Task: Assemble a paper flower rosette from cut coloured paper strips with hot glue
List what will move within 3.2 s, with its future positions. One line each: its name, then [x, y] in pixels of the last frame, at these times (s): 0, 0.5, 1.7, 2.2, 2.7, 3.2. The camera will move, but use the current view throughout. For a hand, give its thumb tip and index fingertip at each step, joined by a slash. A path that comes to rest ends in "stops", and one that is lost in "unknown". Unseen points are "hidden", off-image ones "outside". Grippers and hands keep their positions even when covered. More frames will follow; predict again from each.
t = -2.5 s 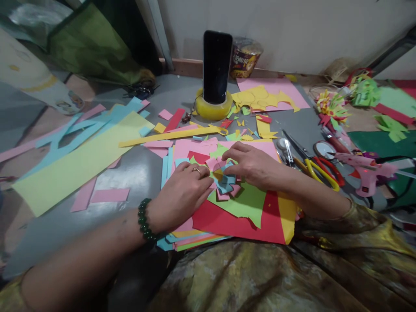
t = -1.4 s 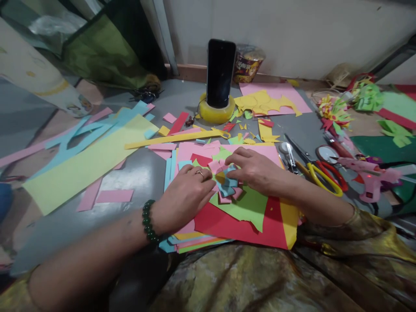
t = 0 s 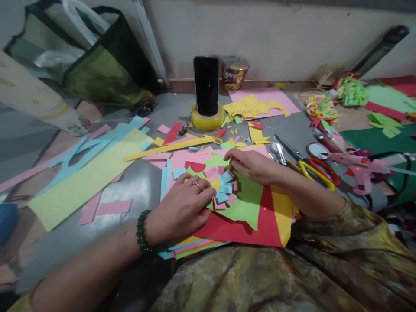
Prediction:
left hand: [207, 204]/[212, 202] [201, 200]/[206, 193] [186, 185]/[191, 189] [177, 183]/[181, 184] [135, 168]/[147, 171] [190, 184]/[202, 182]
right hand: [231, 162]/[224, 163] [232, 171]/[226, 168] [235, 167]/[227, 164] [234, 172]/[232, 172] [233, 175]/[227, 173] [238, 173]/[231, 175]

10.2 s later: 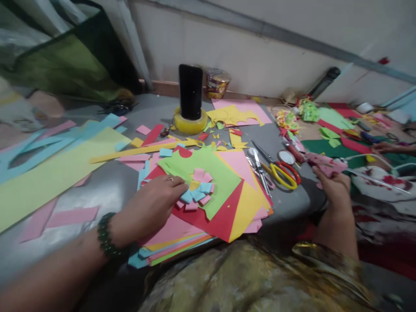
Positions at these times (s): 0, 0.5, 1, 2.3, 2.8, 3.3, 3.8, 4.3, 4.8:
blue folded paper petal: [166, 153] [166, 153] [166, 153] [187, 181] [201, 179] stops
left hand: [173, 193]/[187, 197] [177, 185]/[188, 185] [167, 156]/[165, 153] [187, 182]/[183, 144] [178, 187]/[191, 189] [178, 187]/[197, 183] [178, 187]/[196, 188] [177, 188]/[194, 189] [175, 189]/[192, 191]

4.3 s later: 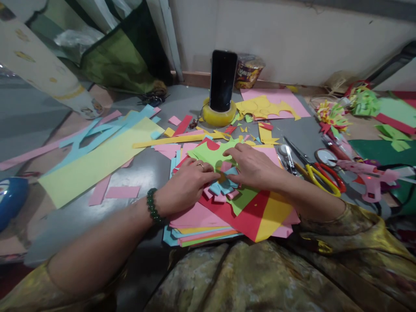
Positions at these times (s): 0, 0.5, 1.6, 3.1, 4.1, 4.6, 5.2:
left hand: [204, 179]/[219, 182] [202, 179]/[217, 183] [204, 179]/[215, 185] [204, 179]/[214, 185] [212, 174]/[211, 165] [206, 171]/[212, 161] [210, 177]/[216, 163]
right hand: [229, 174]/[224, 157] [229, 171]/[221, 152] [230, 173]/[218, 149] [231, 165]/[224, 139] [241, 155]/[240, 161] [229, 159]/[236, 167] [230, 175]/[236, 173]

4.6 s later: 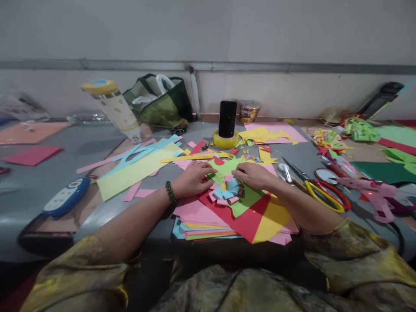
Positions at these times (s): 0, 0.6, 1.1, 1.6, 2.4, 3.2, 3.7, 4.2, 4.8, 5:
pink and blue paper flower rosette: [225, 189] [223, 189] [210, 155] [212, 160] [224, 181] [225, 189] [226, 193] [226, 193] [226, 185] [226, 183]
left hand: [212, 180]/[217, 173] [215, 185]/[220, 174] [211, 164]/[205, 164] [219, 170]/[216, 167] [225, 188]/[208, 194] [222, 192]/[214, 196] [221, 196]/[212, 198] [221, 196]/[210, 199] [222, 189]/[216, 195] [223, 186]/[221, 191]
right hand: [231, 171]/[238, 179] [232, 184]/[237, 181] [242, 143]/[229, 152] [219, 170]/[223, 171] [228, 167]/[227, 166] [227, 173]/[225, 178] [225, 178]/[224, 180] [225, 179]/[224, 182] [237, 162]/[234, 152] [237, 161]/[237, 163]

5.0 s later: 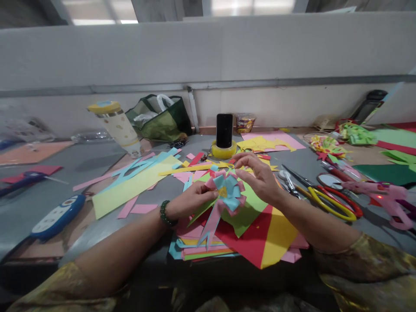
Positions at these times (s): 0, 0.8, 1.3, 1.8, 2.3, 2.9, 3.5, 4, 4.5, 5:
pink and blue paper flower rosette: [226, 192] [227, 199] [226, 194] [225, 194] [216, 174] [209, 166] [220, 163] [233, 149] [211, 165] [207, 161]
left hand: [223, 196]/[221, 202] [222, 203]/[211, 207] [224, 199]/[212, 205] [226, 192]/[211, 199] [214, 178]/[208, 179] [211, 174]/[203, 175] [220, 182]/[220, 179] [213, 173]/[209, 179] [217, 176]/[215, 179] [213, 175]/[210, 175]
right hand: [235, 169]/[236, 171] [223, 183]/[226, 188] [227, 181]/[229, 158] [226, 191]/[219, 171] [241, 158]/[243, 153] [240, 160]/[241, 157] [224, 179]/[229, 171] [236, 166]/[240, 156] [220, 191]/[221, 178] [241, 156]/[249, 150]

